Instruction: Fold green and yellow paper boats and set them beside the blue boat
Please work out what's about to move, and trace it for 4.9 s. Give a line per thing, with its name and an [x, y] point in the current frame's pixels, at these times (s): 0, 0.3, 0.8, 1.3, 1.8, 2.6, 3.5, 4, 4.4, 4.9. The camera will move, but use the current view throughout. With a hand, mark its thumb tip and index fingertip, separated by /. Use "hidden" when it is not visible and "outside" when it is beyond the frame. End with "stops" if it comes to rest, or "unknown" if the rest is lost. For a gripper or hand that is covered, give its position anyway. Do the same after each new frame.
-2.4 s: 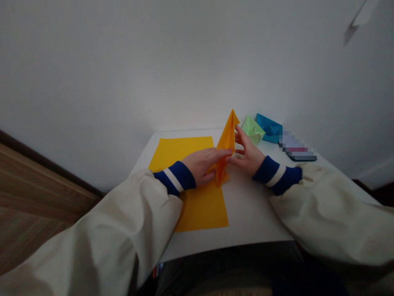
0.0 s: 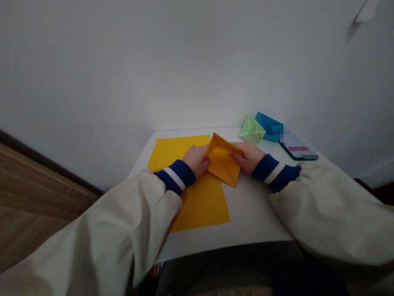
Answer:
right hand: [232, 153]/[226, 152] [233, 150]/[232, 150] [239, 156]/[235, 158] [240, 154]/[236, 156] [237, 155]/[233, 158] [241, 156]/[231, 158] [234, 159]/[223, 155] [236, 158]/[231, 157] [224, 178]/[218, 163] [236, 158]/[230, 158]

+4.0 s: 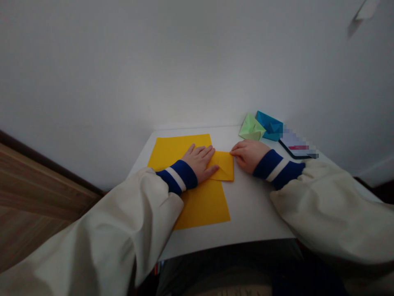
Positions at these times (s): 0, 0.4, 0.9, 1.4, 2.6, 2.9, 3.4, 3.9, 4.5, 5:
folded yellow paper boat: [220, 165] [219, 164] [218, 157] [218, 156] [217, 156] [217, 156] [217, 156] [217, 155] [215, 153] [216, 159]
left hand: [218, 166]/[215, 150] [215, 161]/[210, 148] [215, 163]/[209, 149] [219, 167]/[212, 148] [218, 167]/[214, 148] [218, 164]/[210, 146] [213, 159]/[207, 145] [214, 160]/[203, 144] [210, 158]/[207, 147] [219, 173]/[216, 150]
right hand: [236, 157]/[231, 156] [224, 177]/[218, 162] [237, 156]/[230, 157] [228, 172]/[218, 171] [227, 176]/[216, 176] [227, 169]/[217, 164] [229, 161]/[228, 159] [233, 157]/[241, 159] [233, 158]/[232, 160] [233, 162]/[227, 161]

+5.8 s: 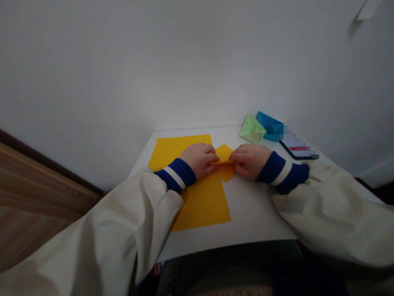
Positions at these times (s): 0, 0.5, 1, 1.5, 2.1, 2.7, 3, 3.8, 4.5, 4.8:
left hand: [218, 167]/[218, 161] [214, 160]/[209, 163] [214, 160]/[207, 165] [214, 161]/[207, 166] [215, 158]/[209, 164] [210, 162]/[206, 164] [209, 164]/[204, 167] [219, 161]/[208, 166] [219, 158]/[221, 150] [225, 165]/[218, 148]
right hand: [236, 164]/[232, 164] [237, 160]/[240, 164] [237, 160]/[240, 165] [244, 165]/[248, 168] [232, 162]/[237, 165] [236, 159]/[240, 160] [237, 161]/[240, 162] [229, 161]/[236, 162] [228, 160]/[223, 150] [228, 159]/[225, 151]

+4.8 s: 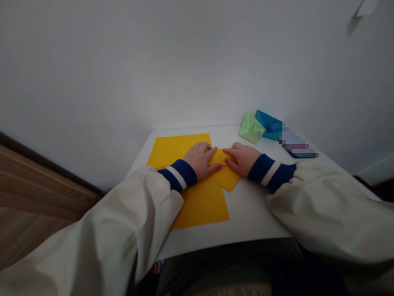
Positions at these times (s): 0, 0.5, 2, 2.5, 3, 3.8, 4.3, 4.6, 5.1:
folded yellow paper boat: [223, 167] [224, 169] [222, 173] [222, 172] [217, 163] stops
right hand: [226, 159]/[223, 151] [224, 160]/[221, 152] [237, 168]/[245, 168] [239, 163]/[238, 163] [226, 163]/[217, 158] [231, 163]/[222, 161] [238, 156]/[238, 158] [228, 163]/[226, 160] [230, 159]/[225, 159]

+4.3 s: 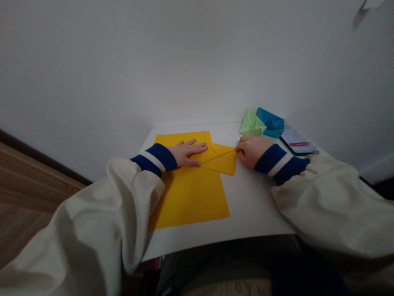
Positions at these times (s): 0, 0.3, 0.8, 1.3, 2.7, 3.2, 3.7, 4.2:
folded yellow paper boat: [215, 159] [216, 156] [216, 157] [216, 158] [222, 149] [221, 148] [217, 150] [220, 153]
left hand: [200, 163]/[207, 147] [208, 158]/[210, 148] [211, 153]/[207, 147] [210, 155]/[210, 141] [210, 149]/[211, 145] [202, 147]/[207, 148] [203, 148]/[210, 148] [209, 157]/[219, 156]
right hand: [239, 151]/[239, 154] [228, 158]/[226, 155] [231, 154]/[225, 154] [233, 152]/[237, 150] [235, 153]/[229, 151] [234, 157]/[220, 146] [229, 156]/[223, 155] [231, 164]/[220, 156]

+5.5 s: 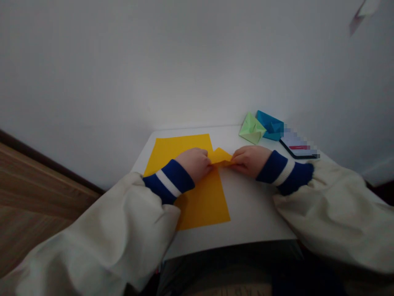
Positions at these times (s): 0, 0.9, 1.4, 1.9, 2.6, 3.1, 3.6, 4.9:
left hand: [214, 166]/[205, 170] [216, 160]/[205, 167] [215, 165]/[204, 166] [207, 170]/[203, 168] [207, 168]/[201, 171] [205, 174]/[200, 174] [207, 171]/[197, 173] [222, 168]/[223, 150]
right hand: [231, 166]/[231, 169] [227, 161]/[237, 164] [227, 160]/[233, 159] [228, 162]/[233, 161] [228, 161]/[233, 161] [230, 163]/[234, 162] [229, 162]/[233, 161] [226, 160]/[231, 155]

